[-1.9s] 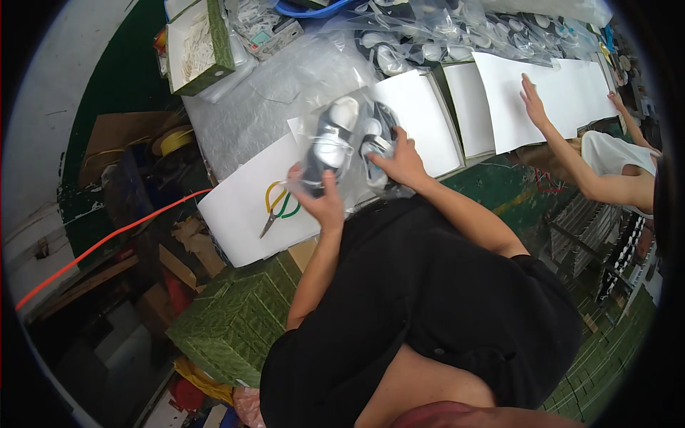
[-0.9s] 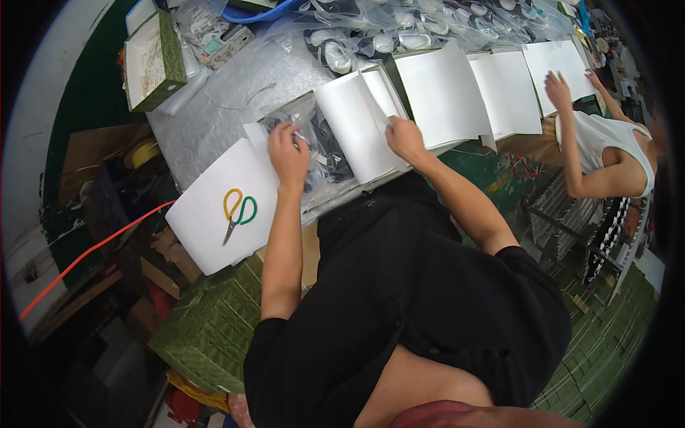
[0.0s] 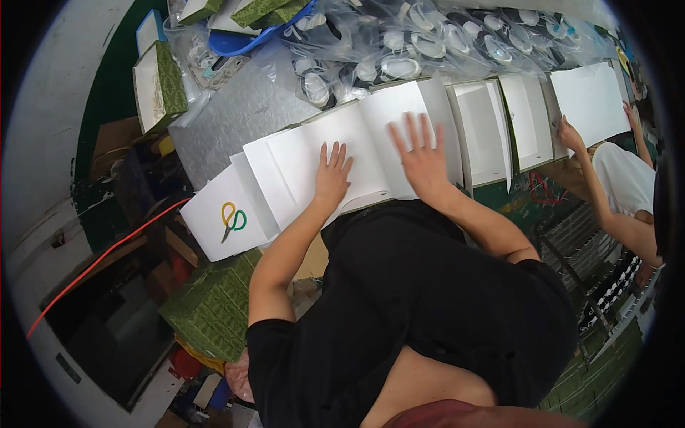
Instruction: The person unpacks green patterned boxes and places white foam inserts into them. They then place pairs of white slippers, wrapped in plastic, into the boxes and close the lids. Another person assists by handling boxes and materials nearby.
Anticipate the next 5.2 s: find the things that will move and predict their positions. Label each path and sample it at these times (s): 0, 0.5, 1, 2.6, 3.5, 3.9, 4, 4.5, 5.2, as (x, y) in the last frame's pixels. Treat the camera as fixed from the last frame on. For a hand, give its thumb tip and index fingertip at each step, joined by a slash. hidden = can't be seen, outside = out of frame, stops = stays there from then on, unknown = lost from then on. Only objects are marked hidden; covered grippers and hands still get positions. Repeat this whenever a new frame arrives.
bagged navy and white slipper: hidden (488, 30) (481, 56) (361, 153) (361, 150) (361, 150) (361, 150) (361, 150) hidden
white paper liner sheet: (353, 155) (296, 173) stops
white paper liner sheet: (479, 131) (479, 131) (479, 131) (479, 131) (427, 130) (420, 124) (421, 130) (421, 128) (410, 131)
left hand: (349, 182)/(345, 160) (291, 114)/(284, 101) (290, 45)/(290, 52) (355, 176)/(344, 157) (353, 147)/(355, 136) (429, 143)/(418, 134) (407, 142)/(390, 128) (442, 129)/(431, 127) (378, 149)/(370, 124)
right hand: (407, 154)/(398, 124) (428, 77)/(428, 63) (497, 74)/(498, 59) (378, 198)/(392, 172) (444, 139)/(460, 127) (432, 165)/(430, 149) (446, 150)/(447, 133) (458, 138)/(458, 129) (541, 39)/(543, 31)

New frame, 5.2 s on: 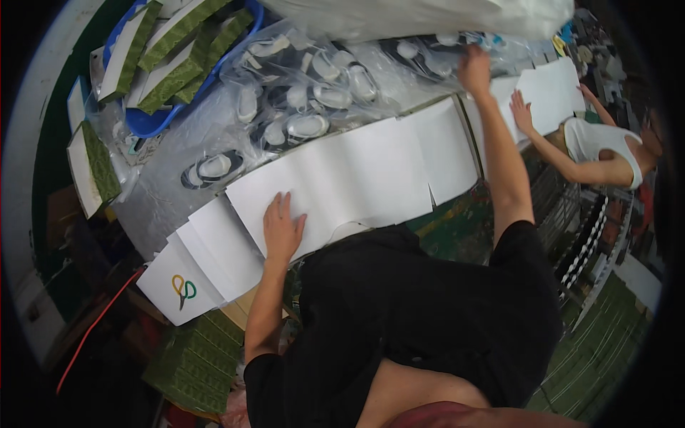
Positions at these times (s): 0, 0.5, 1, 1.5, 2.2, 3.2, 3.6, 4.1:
bagged navy and white slipper: (212, 169) (225, 174) (205, 173) (204, 191) (267, 189) (313, 178) (314, 192) (314, 192)
bagged navy and white slipper: hidden hidden (441, 64) (428, 64) (436, 99) (346, 181) (355, 194) hidden
white paper liner sheet: (326, 187) (278, 215) stops
white paper liner sheet: hidden hidden hidden hidden hidden (392, 168) (396, 166) (371, 163)
left hand: (296, 212)/(285, 189) (195, 172)/(194, 177) (170, 188)/(169, 178) (191, 241)/(198, 211) (247, 232)/(244, 214) (340, 236)/(337, 219) (344, 243)/(342, 235) (379, 179)/(373, 166)
right hand: (468, 60)/(471, 50) (492, 69)/(489, 48) (464, 78)/(464, 57) (441, 70)/(433, 45) (445, 112)/(434, 77) (351, 239)/(350, 225) (410, 190)/(423, 171) (383, 230)/(368, 210)

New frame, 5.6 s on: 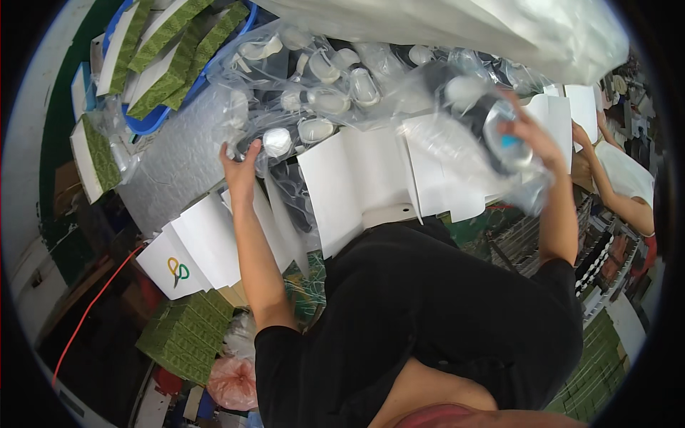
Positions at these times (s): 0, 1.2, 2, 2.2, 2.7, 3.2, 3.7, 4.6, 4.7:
bagged navy and white slipper: (291, 137) (368, 161) (369, 174) stops
bagged navy and white slipper with blue tag: (492, 123) (403, 165) hidden hidden hidden hidden hidden hidden hidden
bagged navy and white slipper: (238, 107) (238, 107) (238, 107) (238, 107) (238, 107) (238, 107) (250, 111) (228, 164) (197, 193)
bagged navy and white slipper with blue tag: hidden (443, 71) (443, 71) (443, 71) (443, 71) (443, 71) (424, 78) (466, 151) (468, 170)
white paper liner sheet: hidden (462, 171) (445, 161) (461, 167) (469, 156) (416, 168) stops
left hand: (257, 142)/(230, 144) (389, 157)/(388, 129) (425, 208)/(412, 196) (419, 206)/(420, 196) (449, 187)/(442, 185) (392, 222)/(393, 192) (238, 108)/(236, 108) (192, 188)/(197, 180) (178, 237)/(177, 218)
right hand: (501, 128)/(492, 100) (375, 226)/(383, 204) (419, 174)/(406, 167) (452, 177)/(449, 174) (517, 224)/(496, 184) (455, 128)/(448, 125) (428, 99)/(426, 67) (486, 151)/(475, 146) (478, 169)/(466, 161)

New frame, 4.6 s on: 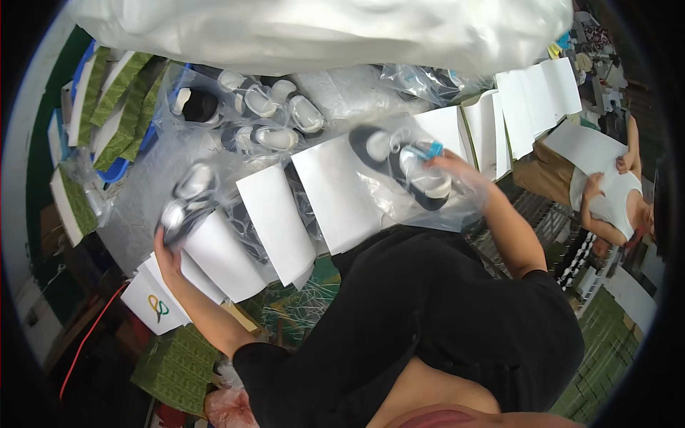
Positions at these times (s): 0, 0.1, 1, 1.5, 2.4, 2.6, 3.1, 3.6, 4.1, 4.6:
bagged navy and white slipper: (187, 203) (161, 233) (374, 170) (410, 162) hidden hidden hidden hidden hidden hidden
bagged navy and white slipper with blue tag: (401, 166) (408, 184) (409, 175) (428, 164) hidden hidden hidden hidden hidden hidden
bagged navy and white slipper: hidden hidden hidden hidden (311, 110) (311, 110) (311, 110) (311, 110) (311, 110) (283, 127)
white paper liner sheet: hidden hidden (444, 155) (436, 157) (422, 157) (410, 160) (443, 159) (391, 168) stops
left hand: (158, 228)/(163, 220) (149, 275)/(147, 257) (387, 167)/(385, 138) (439, 179)/(439, 167) (443, 174)/(429, 167) (428, 188)/(423, 170) (425, 217)/(425, 193) (213, 102)/(182, 94) (318, 135)/(301, 127) (245, 111)/(241, 119)
right hand: (427, 161)/(418, 158) (423, 181)/(412, 174) (388, 226)/(390, 200) (434, 193)/(425, 184) (436, 192)/(429, 185) (433, 181)/(427, 165) (483, 147)/(486, 126) (478, 33)/(483, 25) (488, 50)/(496, 36) (451, 43)/(462, 20)

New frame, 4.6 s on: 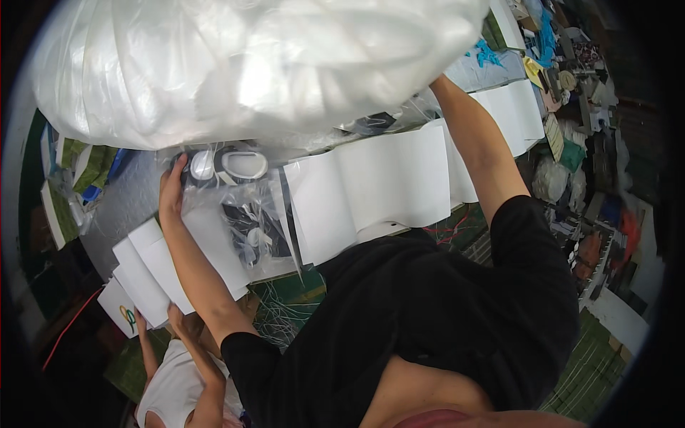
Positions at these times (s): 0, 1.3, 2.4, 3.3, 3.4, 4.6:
bagged navy and white slipper: (223, 165) (347, 183) (356, 194) hidden hidden hidden
bagged navy and white slipper with blue tag: hidden (383, 187) (354, 179) stops
white paper liner sheet: (434, 174) (434, 174) (436, 167) (406, 185) (405, 185) (427, 163)
left hand: (183, 155)/(186, 158) (362, 223)/(363, 196) (427, 202)/(419, 195) (410, 210)/(403, 192) (406, 211)/(400, 190) (197, 136)/(190, 143)
right hand: (394, 71)/(409, 44) (392, 237)/(394, 222) (457, 165)/(460, 149) (421, 179)/(420, 152) (424, 183)/(430, 153) (425, 89)/(419, 73)

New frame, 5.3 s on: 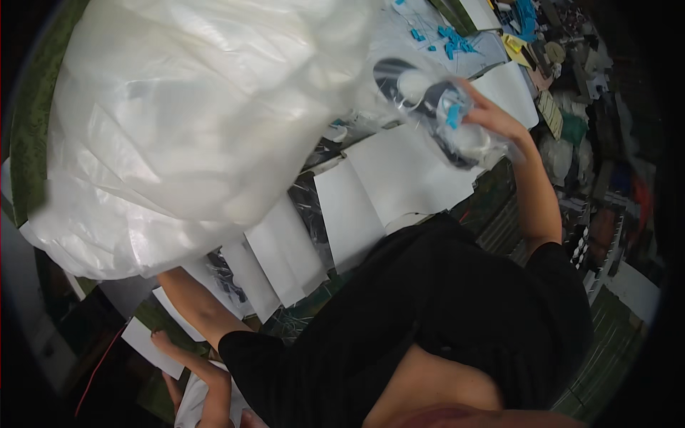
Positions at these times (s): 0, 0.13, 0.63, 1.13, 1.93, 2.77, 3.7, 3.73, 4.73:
bagged navy and white slipper: (190, 238) (195, 242) (335, 206) (369, 177) (376, 188) stops
bagged navy and white slipper with blue tag: (430, 110) (421, 174) (413, 200) (396, 170) (398, 178) stops
left hand: (162, 223)/(162, 221) (157, 234)/(154, 231) (324, 258)/(312, 236) (384, 204)/(379, 178) (441, 211)/(442, 198) (472, 181)/(464, 168) (428, 200)/(419, 179) (428, 198)/(420, 177) (193, 214)/(178, 214)
right hand: (452, 113)/(440, 82) (437, 172)/(424, 142) (418, 204)/(418, 173) (404, 207)/(405, 192) (439, 185)/(423, 174) (501, 163)/(484, 151) (479, 157)/(476, 139) (474, 154)/(472, 138) (329, 104)/(330, 93)

